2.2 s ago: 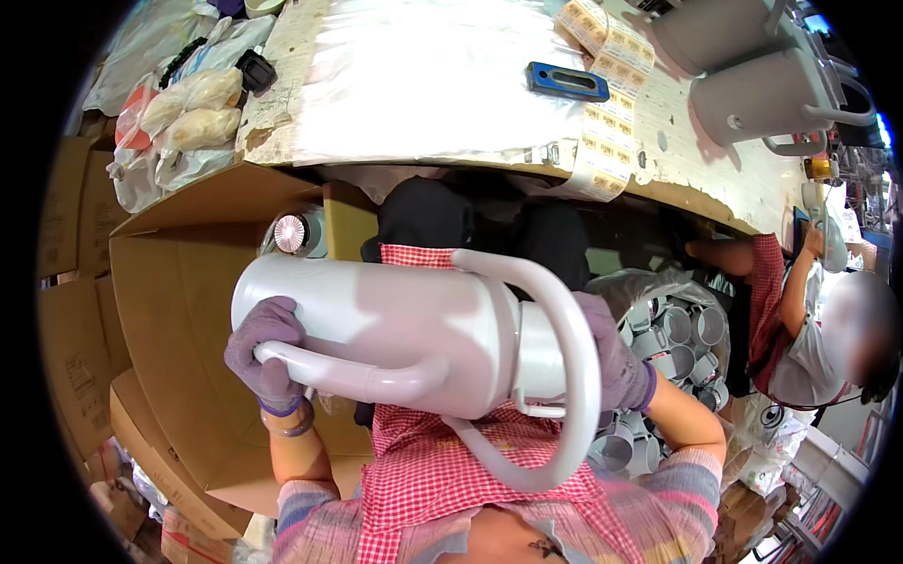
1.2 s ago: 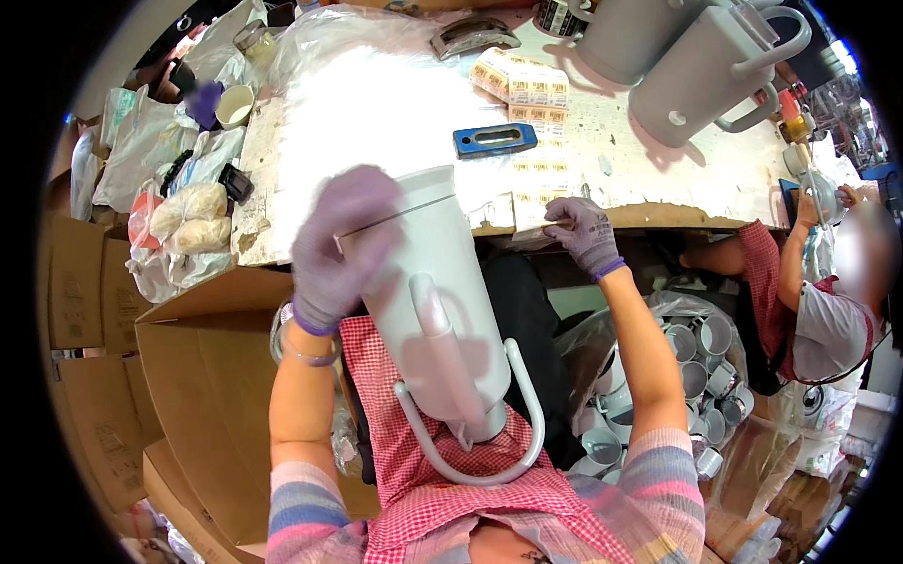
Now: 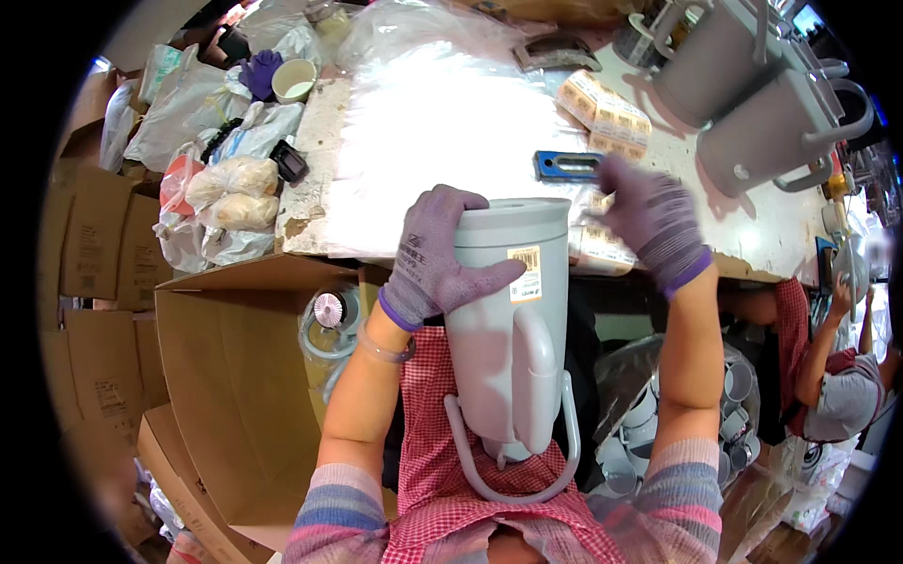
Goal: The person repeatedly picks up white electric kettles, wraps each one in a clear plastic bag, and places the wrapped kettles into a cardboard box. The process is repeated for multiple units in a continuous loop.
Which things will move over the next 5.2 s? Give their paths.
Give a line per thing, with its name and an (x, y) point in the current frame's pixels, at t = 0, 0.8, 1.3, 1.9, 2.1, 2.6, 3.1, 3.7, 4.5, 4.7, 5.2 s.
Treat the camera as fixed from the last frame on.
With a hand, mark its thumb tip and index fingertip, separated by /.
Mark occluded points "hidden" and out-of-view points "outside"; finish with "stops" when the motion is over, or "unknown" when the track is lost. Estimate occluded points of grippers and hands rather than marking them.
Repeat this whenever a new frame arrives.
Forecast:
white kettle with handles: (508, 321) (568, 333) (536, 329) (536, 329) (536, 329) (536, 329) (536, 329) (564, 326) (403, 368) (302, 396) (326, 471)
orange barcode sticker: (525, 274) (635, 305) (553, 275) (553, 275) (553, 275) (553, 275) (553, 275) (581, 276) hidden hidden hidden
clear plastic bag: hidden (433, 188) (438, 196) (457, 204) (474, 216) (445, 247) (461, 151) (560, 295) (421, 366) (342, 377) (318, 476)
left hand: (504, 255)/(484, 209) (408, 219)/(397, 214) (453, 156)/(429, 162) (460, 201)/(450, 186) (429, 178)/(425, 148) (348, 265)/(301, 220) (229, 185)/(248, 160) (537, 415)/(517, 365) (592, 530)/(615, 508) (537, 527)/(558, 539) (348, 501)/(339, 498)
right hand: (589, 203)/(612, 182) (676, 221)/(642, 237) (485, 173)/(485, 161) (523, 170)/(526, 172) (590, 157)/(596, 146) (574, 215)/(622, 201) (658, 111)/(666, 119) (605, 378)/(606, 354) (563, 474)/(563, 466) (576, 492)/(567, 458) (390, 516)/(361, 497)

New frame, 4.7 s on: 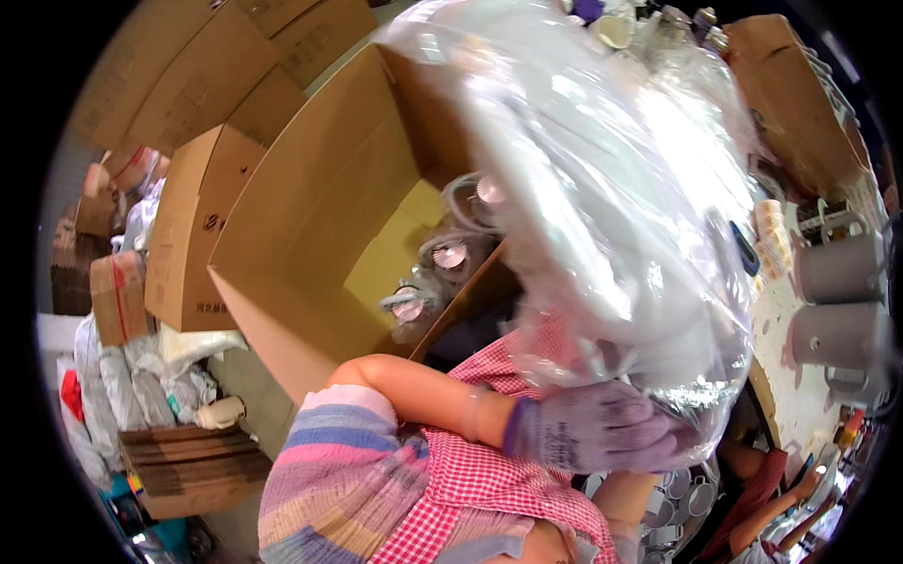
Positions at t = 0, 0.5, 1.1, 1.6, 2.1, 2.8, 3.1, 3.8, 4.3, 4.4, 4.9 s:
white kettle with handles: (578, 197) (348, 306) hidden hidden hidden hidden hidden hidden hidden hidden hidden
white kettle with handles: (840, 334) (840, 334) (840, 334) (836, 344) (598, 307) (562, 285) (564, 287) (658, 256) (662, 280) (659, 290) (671, 291)
cup-shaped lid with shiny top: hidden hidden hidden hidden hidden (664, 437) (631, 383) (594, 396) (621, 380) (612, 384) (619, 375)
orange barcode sticker: hidden hidden hidden hidden hidden hidden hidden hidden (698, 359) (711, 356) (718, 272)
clear plastic bag: (593, 219) (341, 303) hidden hidden hidden hidden hidden hidden hidden hidden hidden
left hand: (621, 448)/(671, 444) (348, 346)/(338, 337) (391, 312)/(384, 309) (582, 218)/(599, 199) (665, 226)/(631, 211) (530, 203)/(531, 208) (538, 226)/(524, 225) (672, 244)/(665, 239) (709, 199)/(717, 187) (706, 207)/(707, 203) (715, 227)/(719, 218)
right hand: (681, 421)/(693, 387) (457, 371)/(448, 333) (781, 342)/(803, 325) unknown

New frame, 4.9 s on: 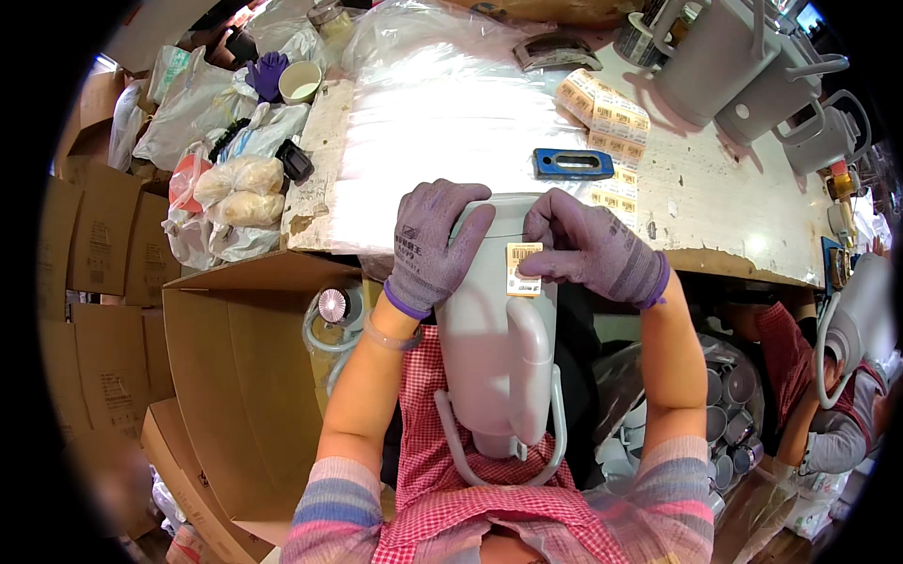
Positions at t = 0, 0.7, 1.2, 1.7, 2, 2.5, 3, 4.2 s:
white kettle with handles: (497, 321) (503, 322) (589, 336) (510, 326) (510, 326) (510, 288) (444, 410) (351, 438)
orange barcode sticker: (523, 269) (533, 270) (663, 328) (505, 267) (505, 267) (454, 209) hidden hidden
clear plastic bag: hidden hidden (444, 168) (470, 159) (538, 180) (512, 230) (505, 320) (361, 435)
left hand: (486, 215)/(484, 198) (505, 262)/(500, 205) (461, 205)/(443, 213) (451, 168)/(458, 167) (451, 230)/(453, 251) (455, 298)/(446, 291) (632, 535)/(648, 521) (317, 444)/(316, 440)
right hand: (525, 265)/(541, 241) (571, 172)/(564, 144) (708, 255)/(674, 259) (464, 202)/(479, 162) (613, 201)/(622, 185) (516, 450)/(514, 417) (519, 479)/(536, 463) (577, 413)/(574, 381)

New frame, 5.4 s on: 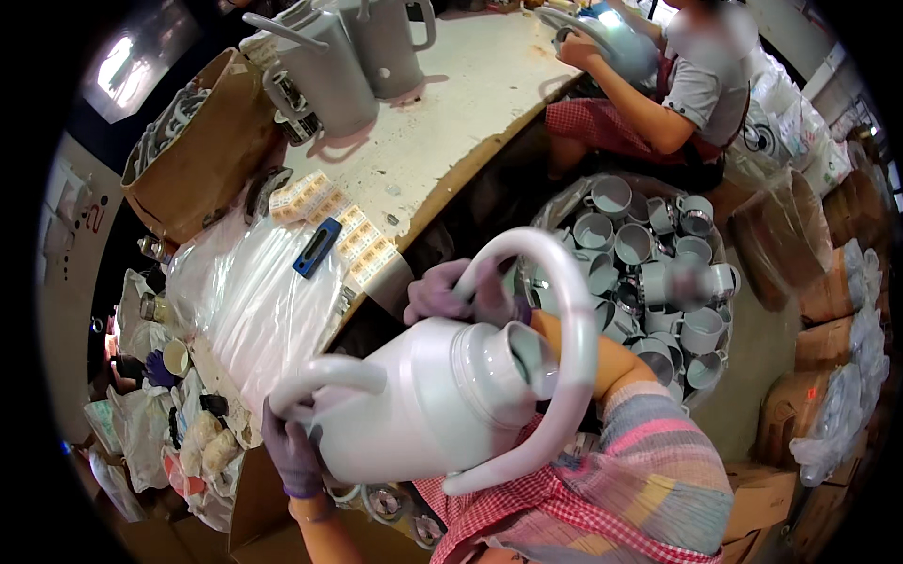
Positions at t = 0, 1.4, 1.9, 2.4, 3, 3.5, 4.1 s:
white kettle with handles: (409, 406) (377, 475) (327, 461) (350, 384) stops
cup-shaped lid with shiny top: hidden (491, 385) (483, 402) (447, 432) (434, 423) (416, 434) (418, 441)
left hand: (289, 414)/(290, 396) (314, 541)/(329, 524) (314, 525)/(326, 516) (334, 384)/(333, 382) (258, 366)/(263, 357) (254, 358)/(252, 340) (263, 355)/(264, 346)
right hand: (478, 287)/(422, 319) (446, 361)/(435, 376) (437, 339)/(416, 349) (373, 265)/(361, 251) (388, 278)/(385, 270) (390, 275)/(384, 265) (322, 317)/(311, 303)

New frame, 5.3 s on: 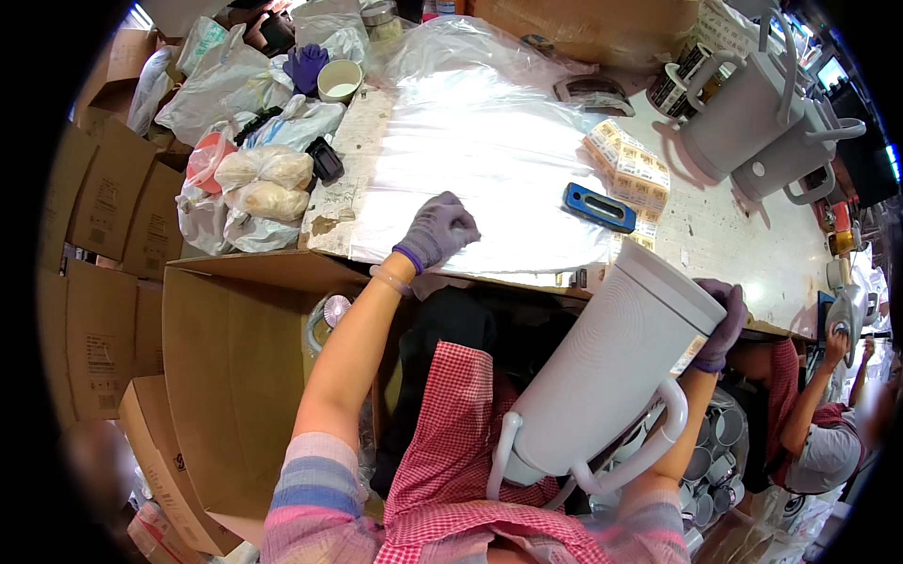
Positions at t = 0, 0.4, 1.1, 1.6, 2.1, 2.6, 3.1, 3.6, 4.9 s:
white kettle with handles: (610, 364) (601, 360) (575, 364) (549, 359) (545, 360) (545, 360) (561, 353) (471, 304) (325, 413)
cup-shaped lid with shiny top: (525, 465) (523, 465) (511, 474) (507, 472) (509, 469) (509, 469) (533, 453) (558, 435) hidden
orange barcode sticker: (689, 355) (676, 347) (640, 336) (581, 311) (561, 309) (561, 309) (597, 327) (372, 265) hidden
clear plastic bag: (473, 190) (473, 190) (473, 190) (471, 191) (517, 180) (549, 220) (571, 322) (465, 271) (319, 411)
left hand: (479, 228)/(466, 222) (471, 238)/(465, 223) (472, 315)/(478, 282) (464, 241)/(460, 230) (527, 233)/(524, 230) (502, 271)/(492, 271) (555, 433)/(529, 405) (429, 332)/(411, 310) (298, 417)/(287, 415)
right hand: (729, 289)/(700, 287) (718, 280)/(689, 287) (679, 254)/(653, 265) (616, 227)/(604, 238) (538, 261)/(562, 236) (605, 324)/(609, 305) (577, 415)/(572, 400) (564, 452)/(566, 445) (539, 156)/(545, 131)

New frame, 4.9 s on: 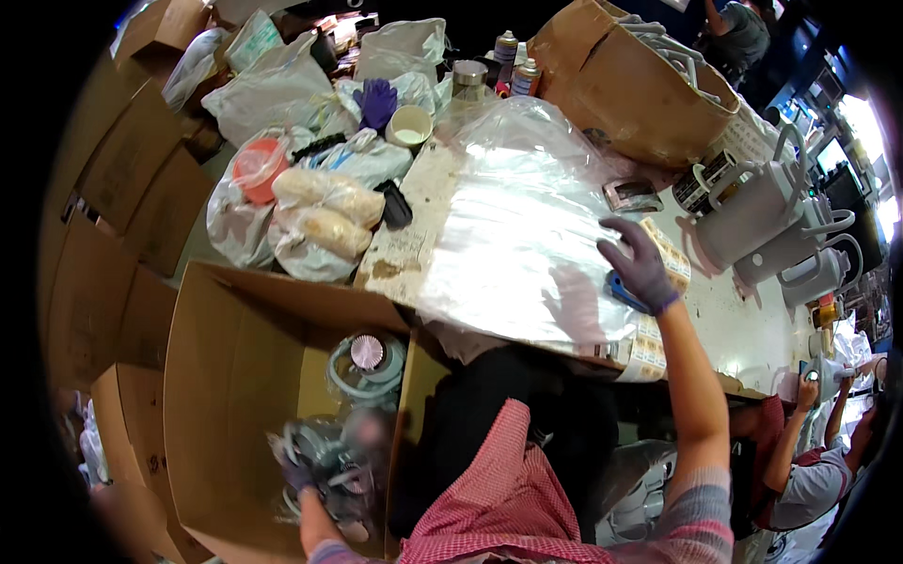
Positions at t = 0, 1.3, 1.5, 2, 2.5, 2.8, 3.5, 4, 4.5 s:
white kettle with handles: (748, 214) (748, 214) (748, 214) (748, 214) (756, 230) (737, 276) (461, 422) (474, 435) (465, 446)
cup-shaped lid with shiny top: hidden hidden hidden hidden hidden hidden (657, 540) (664, 483) (598, 471)
stack of clear plastic bags: (522, 233) (525, 240) (534, 246) stops
left hand: (294, 451)/(281, 447) (482, 281)/(482, 264) (480, 285)/(483, 262) (578, 323)/(583, 286) (571, 331)/(581, 295) (670, 328)/(632, 206) (397, 452)/(402, 386) (401, 424)/(412, 412) (399, 454)/(408, 450)
right hand: (596, 246)/(601, 224) (603, 276)/(588, 248) (592, 294)/(588, 270) (707, 248)/(725, 232) (817, 201)/(820, 194) (826, 387)/(809, 376) (641, 533)/(668, 527) (690, 495)/(677, 464) (608, 455)/(622, 437)

